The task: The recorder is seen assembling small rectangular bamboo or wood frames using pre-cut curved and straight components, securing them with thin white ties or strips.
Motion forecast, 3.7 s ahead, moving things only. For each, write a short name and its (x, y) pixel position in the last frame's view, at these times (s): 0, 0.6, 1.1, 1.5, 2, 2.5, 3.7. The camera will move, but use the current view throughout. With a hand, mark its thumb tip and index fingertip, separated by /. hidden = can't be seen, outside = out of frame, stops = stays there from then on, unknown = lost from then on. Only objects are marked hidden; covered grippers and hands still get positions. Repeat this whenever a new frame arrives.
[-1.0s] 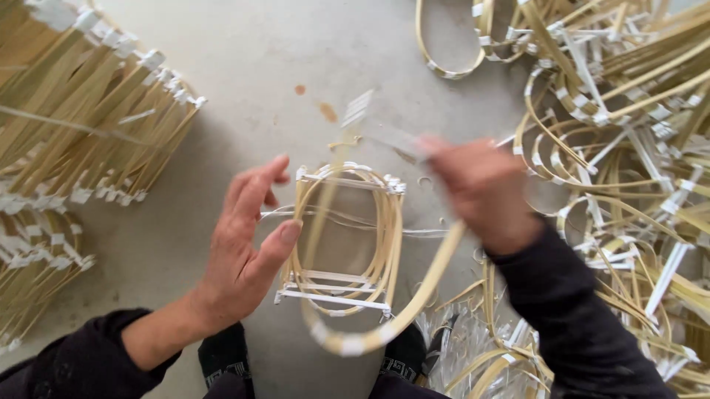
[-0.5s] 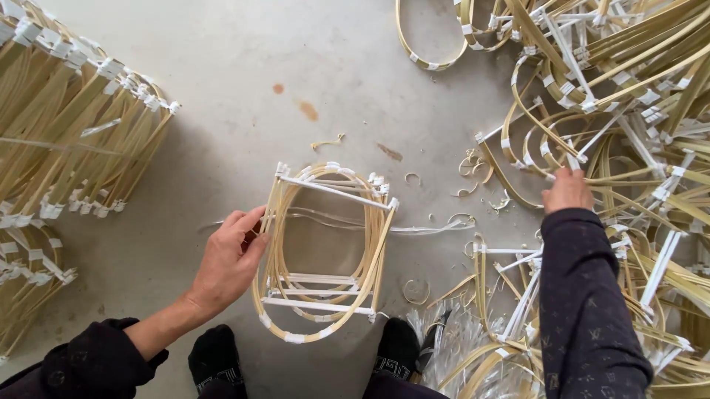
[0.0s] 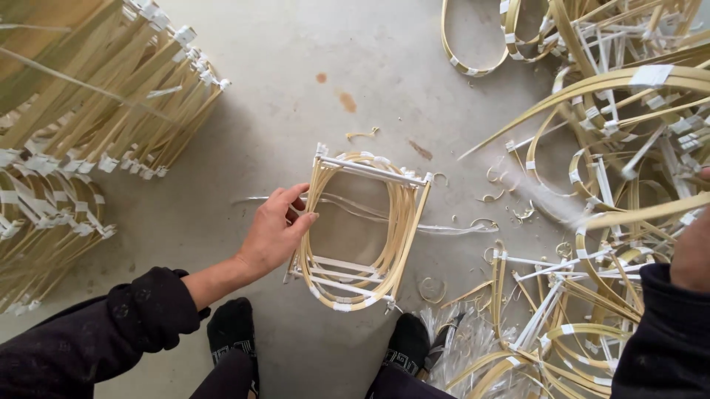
U-shaped bamboo frame with white crossbar: (599, 155) (350, 237) (350, 237) (350, 237) hidden hidden hidden
U-shaped bamboo frame with white crossbar: hidden (546, 146) (554, 167) (477, 162) (361, 225) (361, 225) (365, 229)
U-shaped bamboo frame with white crossbar: (557, 172) (557, 172) (529, 199) (483, 199) stops
left hand: (312, 214)/(310, 185) (309, 221)/(312, 191) (302, 225)/(305, 193) (294, 196)/(307, 180) (304, 216)/(299, 185) (288, 189)/(277, 175) (291, 203)/(323, 211)
right hand: outside/(693, 190) (509, 176)/(525, 165) (521, 206)/(528, 201) (449, 279)/(446, 266) (469, 208)/(464, 194) (462, 211)/(456, 185) (409, 222)/(386, 222)

